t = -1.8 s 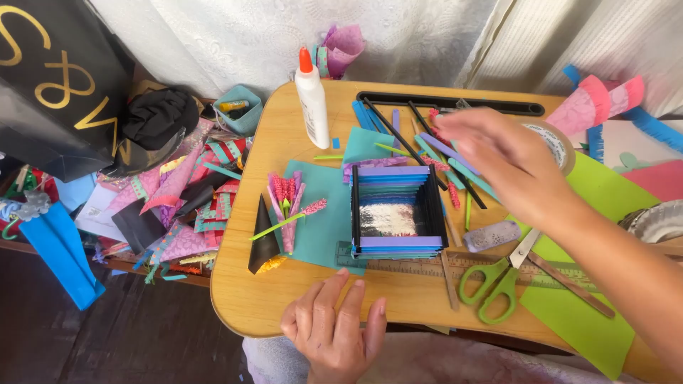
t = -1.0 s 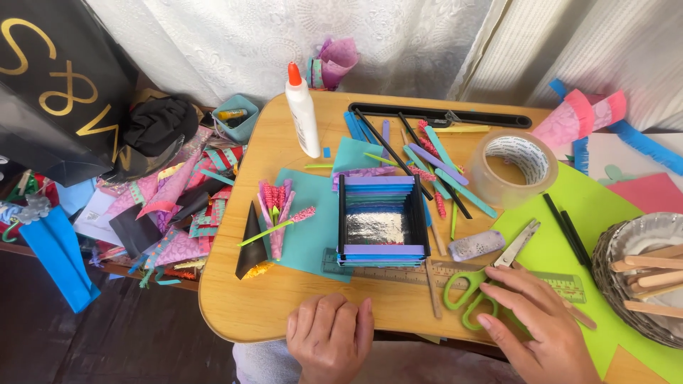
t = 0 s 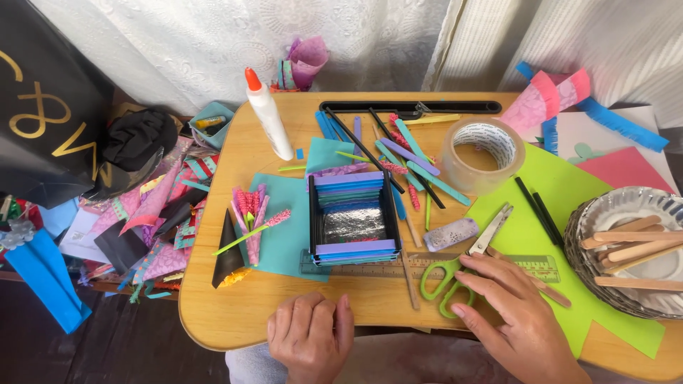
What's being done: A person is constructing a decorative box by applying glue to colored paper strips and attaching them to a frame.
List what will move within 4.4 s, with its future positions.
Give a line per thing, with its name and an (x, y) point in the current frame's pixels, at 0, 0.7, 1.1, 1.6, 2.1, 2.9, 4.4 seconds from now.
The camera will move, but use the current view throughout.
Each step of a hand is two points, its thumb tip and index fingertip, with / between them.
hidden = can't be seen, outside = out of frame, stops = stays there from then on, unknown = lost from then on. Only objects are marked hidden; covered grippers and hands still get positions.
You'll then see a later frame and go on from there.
purple paper-covered craft stick: (410, 157) (410, 157) (410, 157) (410, 157) (410, 157) (410, 157) (417, 138)
left hand: (343, 295)/(333, 310) (344, 289)/(338, 302) (301, 285)/(297, 281) (291, 282)/(288, 275) (297, 283)/(295, 276) (297, 285)/(293, 277) (296, 288)/(292, 280)
right hand: (458, 307)/(454, 276) (457, 307)/(455, 276) (460, 309)/(455, 276) (459, 308)/(456, 278) (459, 308)/(455, 277) (521, 318)/(512, 264) (413, 131)/(426, 135)

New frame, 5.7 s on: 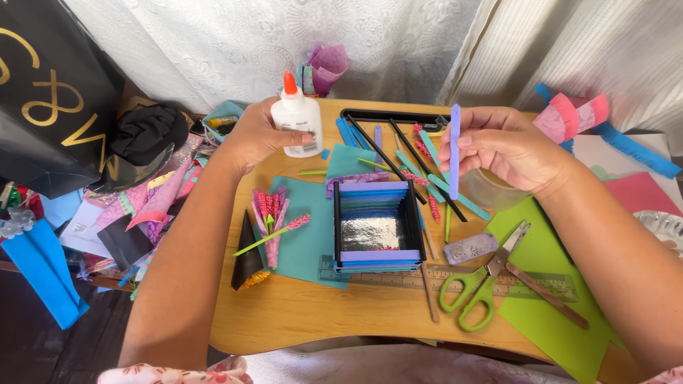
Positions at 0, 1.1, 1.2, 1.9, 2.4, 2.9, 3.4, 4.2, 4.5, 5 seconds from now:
white glue bottle with orange cap: (298, 122) (248, 48) (232, 44) (359, 81) (402, 102) (402, 108) (402, 109) (403, 110) (398, 107) (341, 96)
purple paper-covered craft stick: (455, 151) (491, 145) (491, 148) (473, 183) stops
left hand: (319, 145)/(307, 112) (232, 50)/(208, 52) (206, 39)/(198, 41) (389, 91)/(369, 60) (426, 116)/(412, 92) (425, 117)/(412, 90) (425, 117)/(409, 90) (426, 117)/(411, 92) (419, 114)/(406, 89) (348, 84)/(337, 71)
right hand: (457, 142)/(445, 140) (496, 138)/(484, 129) (494, 141)/(483, 132) (474, 178)/(463, 171) stops

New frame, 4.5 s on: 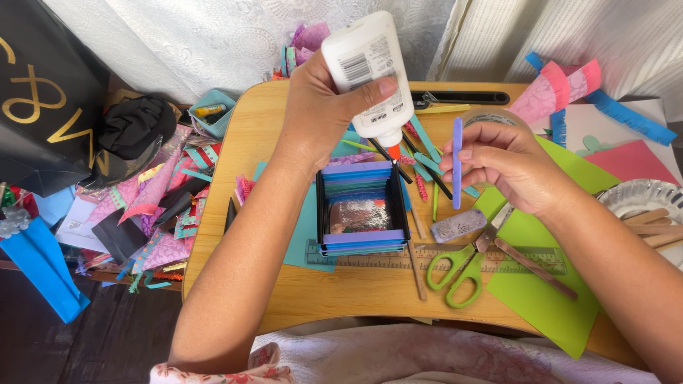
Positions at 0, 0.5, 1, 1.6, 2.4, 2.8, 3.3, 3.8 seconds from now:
white glue bottle with orange cap: (369, 79) (310, 70) (261, 89) (264, 95) (241, 87) (250, 92) (369, 156) (376, 159)
left hand: (394, 86)/(381, 61) (318, 57)/(308, 44) (285, 91)/(265, 70) (291, 97)/(271, 76) (258, 79)/(233, 65) (241, 77)/(236, 63) (394, 169)/(383, 128) (405, 170)/(393, 133)

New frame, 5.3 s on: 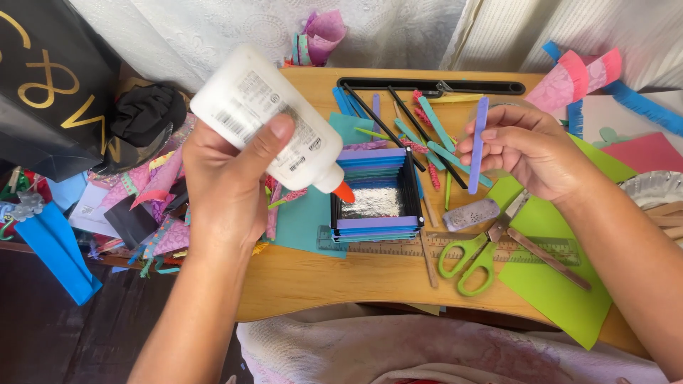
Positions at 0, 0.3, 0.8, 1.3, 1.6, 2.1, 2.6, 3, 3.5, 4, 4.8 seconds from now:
white glue bottle with orange cap: (270, 123) (272, 141) (271, 149) (269, 153) (236, 124) (249, 95) (270, 37) (287, 61) stops
purple paper-covered craft stick: (478, 146) (479, 146) (479, 147) (478, 147) (478, 146) (478, 147) (480, 149) (478, 150) (458, 142) (371, 124) (376, 137)
left hand: (286, 123)/(274, 113) (297, 146)/(277, 122) (298, 153)/(280, 128) (299, 155)/(280, 135) (233, 115)/(225, 102) (258, 83)/(246, 68) (289, 91)/(288, 70) (301, 92)/(297, 93) (306, 90)/(306, 90) (358, 133)/(361, 105) (343, 148)/(341, 138)
right hand: (482, 138)/(470, 130) (481, 138)/(469, 130) (482, 139)/(470, 131) (482, 139)/(470, 131) (482, 138)/(470, 132) (481, 140)/(469, 132) (484, 143)/(471, 134) (481, 144)/(466, 134) (457, 141)/(444, 127) (396, 134)/(378, 122) (402, 93)/(390, 104)

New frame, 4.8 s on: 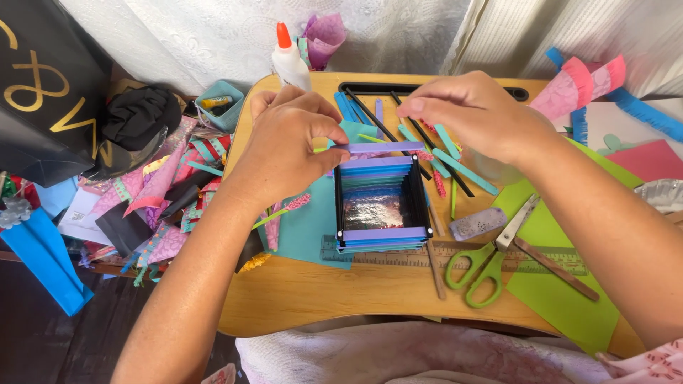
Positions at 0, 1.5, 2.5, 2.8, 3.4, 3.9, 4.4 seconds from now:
purple paper-covered craft stick: (382, 147) (383, 155) (391, 146) (423, 170) (454, 324) (448, 314) (450, 306)
left hand: (349, 158)/(346, 148) (342, 161)/(348, 155) (356, 159)/(350, 153) (378, 180)/(369, 182) (416, 328)/(410, 322) (413, 321)/(405, 315) (416, 316)/(408, 308)
right hand: (411, 103)/(396, 113) (447, 147)/(423, 148) (439, 147)/(435, 132) (482, 174)/(479, 153) (503, 329)/(499, 312) (493, 320)/(489, 301) (483, 310)/(483, 288)

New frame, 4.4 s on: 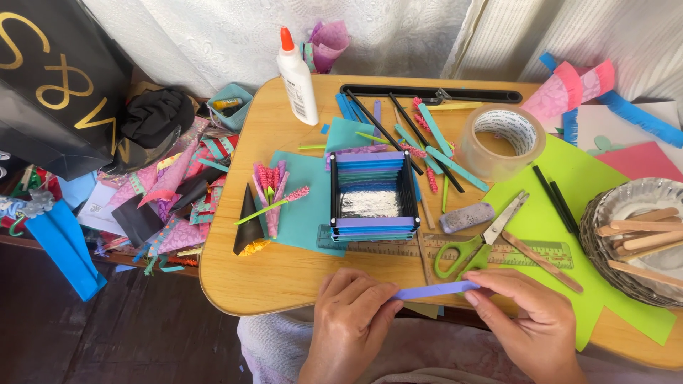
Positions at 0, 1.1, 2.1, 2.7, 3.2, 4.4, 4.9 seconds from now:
purple paper-covered craft stick: (435, 290) (418, 281) (521, 229) (533, 236) stops
teal paper-covered craft stick: (458, 169) (458, 169) (458, 169) (458, 169) (449, 162) (488, 165) (450, 156)
left hand: (402, 298)/(395, 291) (394, 286)/(390, 275) (399, 282)/(385, 273) (398, 284)/(385, 272) (398, 284)/(385, 274) (413, 284)/(406, 274) (431, 172)/(428, 160)
right hand: (467, 296)/(467, 275) (451, 287)/(434, 275) (542, 247)/(533, 248) (578, 196)/(586, 168) (454, 159)/(453, 161) (481, 131)/(469, 117) (459, 117)/(455, 101)

